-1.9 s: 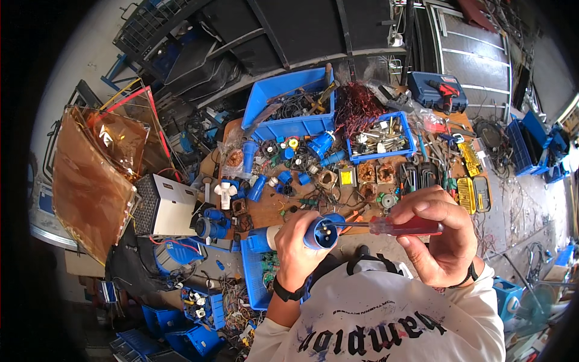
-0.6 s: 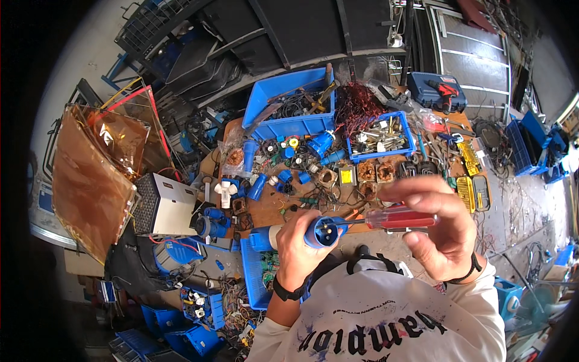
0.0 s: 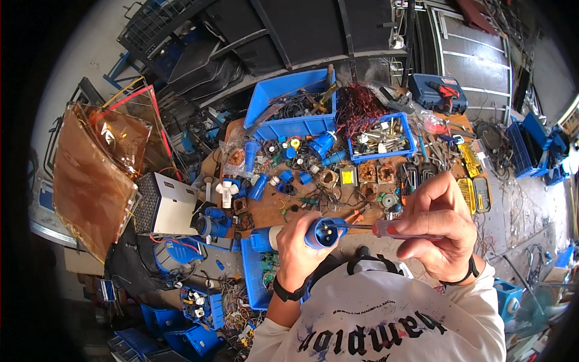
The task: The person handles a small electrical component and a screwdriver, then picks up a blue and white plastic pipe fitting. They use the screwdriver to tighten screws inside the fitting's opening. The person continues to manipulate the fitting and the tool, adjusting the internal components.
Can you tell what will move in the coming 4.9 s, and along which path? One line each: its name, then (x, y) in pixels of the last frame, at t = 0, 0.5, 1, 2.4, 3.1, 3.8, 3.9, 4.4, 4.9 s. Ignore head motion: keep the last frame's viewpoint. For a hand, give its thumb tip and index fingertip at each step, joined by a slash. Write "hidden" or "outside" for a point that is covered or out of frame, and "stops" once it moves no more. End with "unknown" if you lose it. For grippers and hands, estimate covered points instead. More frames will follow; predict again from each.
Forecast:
red-handled screwdriver: (385, 229) (386, 223) (385, 217) (378, 238) (382, 240) (376, 248) (375, 249) (374, 245) (373, 244)
right hand: (403, 246)/(405, 207) (395, 254)/(399, 205) (395, 243)/(405, 201) (388, 253)/(395, 223) (398, 258)/(416, 218) (386, 267)/(392, 238) (388, 269)/(396, 243) (391, 263)/(397, 241) (386, 258)/(386, 229)

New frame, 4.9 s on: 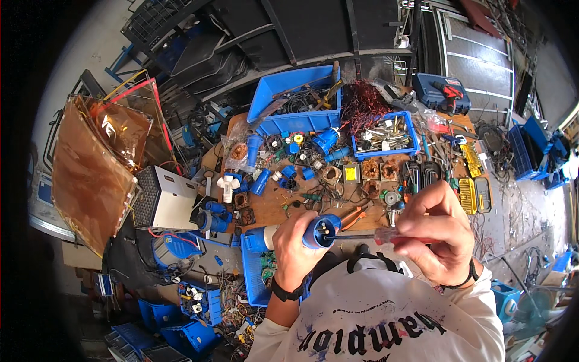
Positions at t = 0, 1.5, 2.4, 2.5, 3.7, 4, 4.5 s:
red-handled screwdriver: (387, 236) (384, 212) (421, 196) (421, 197) (388, 241) stops
blue and white multi-way plug fitting: (311, 233) (308, 225) (271, 197) (268, 196) (257, 203) stops
left hand: (334, 233)/(314, 214) (329, 224)/(311, 206) (295, 194)/(284, 180) (289, 193)/(281, 179) (268, 209)/(265, 199) stops
right hand: (398, 251)/(402, 220) (390, 249)/(398, 196) (444, 199)/(454, 188) (442, 199)/(452, 190) (406, 245)/(415, 245) stops

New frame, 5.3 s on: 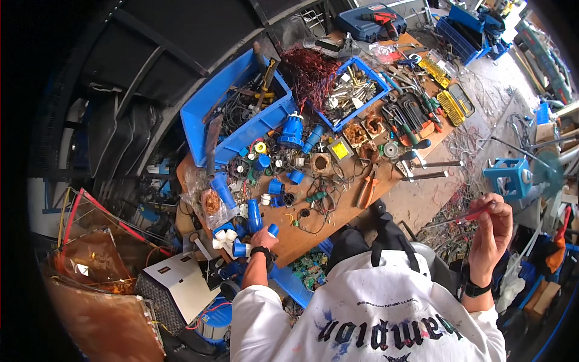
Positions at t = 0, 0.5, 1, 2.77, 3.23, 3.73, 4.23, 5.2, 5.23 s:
red-handled screwdriver: (461, 218) (462, 213) (454, 202) (545, 233) (550, 230) (556, 231) (552, 238) (558, 245) (557, 247)
blue and white multi-way plug fitting: (262, 239) (268, 233) (292, 239) hidden (424, 260) (418, 255) (413, 255) (423, 258) (423, 258)
left hand: (273, 237)/(262, 228) (279, 226)/(265, 219) (316, 229)/(293, 225) unknown
right hand: (483, 217)/(489, 211) (488, 209)/(493, 201) (480, 192)/(483, 180) (565, 242)/(572, 216) (560, 240)/(574, 216) (563, 245)/(572, 225) (556, 248)/(572, 224) unknown

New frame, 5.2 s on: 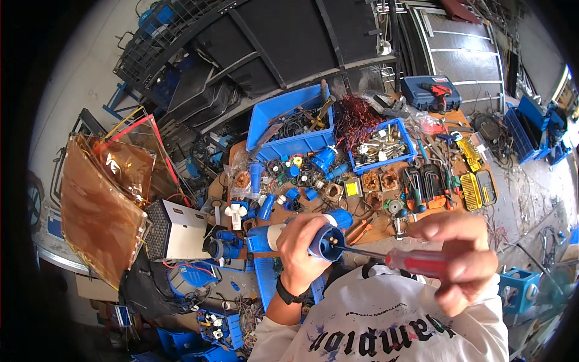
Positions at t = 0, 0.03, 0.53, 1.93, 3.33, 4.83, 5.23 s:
red-handled screwdriver: (402, 260) (402, 263) (405, 263) (400, 245) (392, 234) hidden hidden
blue and white multi-way plug fitting: (316, 239) (316, 238) (317, 239) (315, 237) (313, 235) (289, 234) (266, 233)
left hand: (341, 232)/(326, 218) (342, 232)/(327, 217) (342, 233)/(326, 219) (336, 230)/(323, 217) (334, 229)/(320, 215) (304, 234)/(280, 218) (273, 236)/(252, 214)
right hand: (429, 298)/(454, 269) (425, 301)/(450, 275) (423, 310)/(433, 288) (419, 293)/(446, 220) (418, 257)/(433, 213) (338, 244)/(333, 207) (301, 253)/(298, 219)

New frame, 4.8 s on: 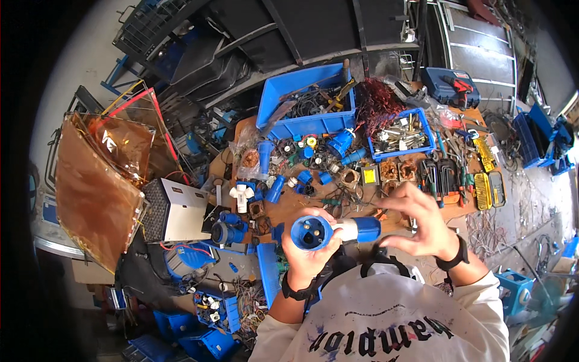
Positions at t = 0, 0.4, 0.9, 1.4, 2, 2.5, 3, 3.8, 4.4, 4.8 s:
blue and white multi-way plug fitting: (326, 232) (295, 228) (279, 226) (271, 221) (272, 222) (277, 220) (281, 230) (277, 238) stops
left hand: (342, 232)/(317, 213) (308, 234)/(282, 208) (271, 231)/(262, 207) (260, 218)/(251, 198) (263, 217)/(251, 197) (261, 233)/(257, 187) (260, 246)/(256, 209) (257, 261)/(249, 218) (258, 264)/(261, 221) (260, 271)/(262, 231)
right hand: (384, 246)/(382, 205) (332, 251)/(331, 213) (315, 251)/(317, 221) (310, 249)/(313, 219) (309, 251)/(312, 220) (311, 251)/(317, 220) (314, 252)/(318, 223) (313, 253)/(316, 224) stops

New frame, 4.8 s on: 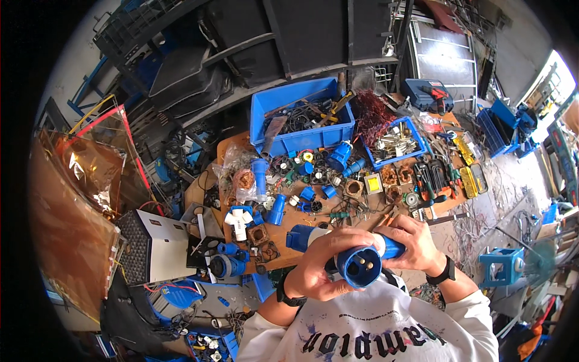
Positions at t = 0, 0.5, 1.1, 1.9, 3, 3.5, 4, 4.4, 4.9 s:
blue and white multi-way plug fitting: (358, 254) (360, 255) (356, 249) (350, 230) stops
left hand: (365, 288)/(368, 242) (365, 289)/(371, 241) (366, 288)/(366, 233) (345, 228)/(339, 187) (359, 220)/(333, 178) (320, 192)/(340, 181) (322, 195)/(344, 180) (355, 214)/(345, 184) (341, 211)/(340, 180)

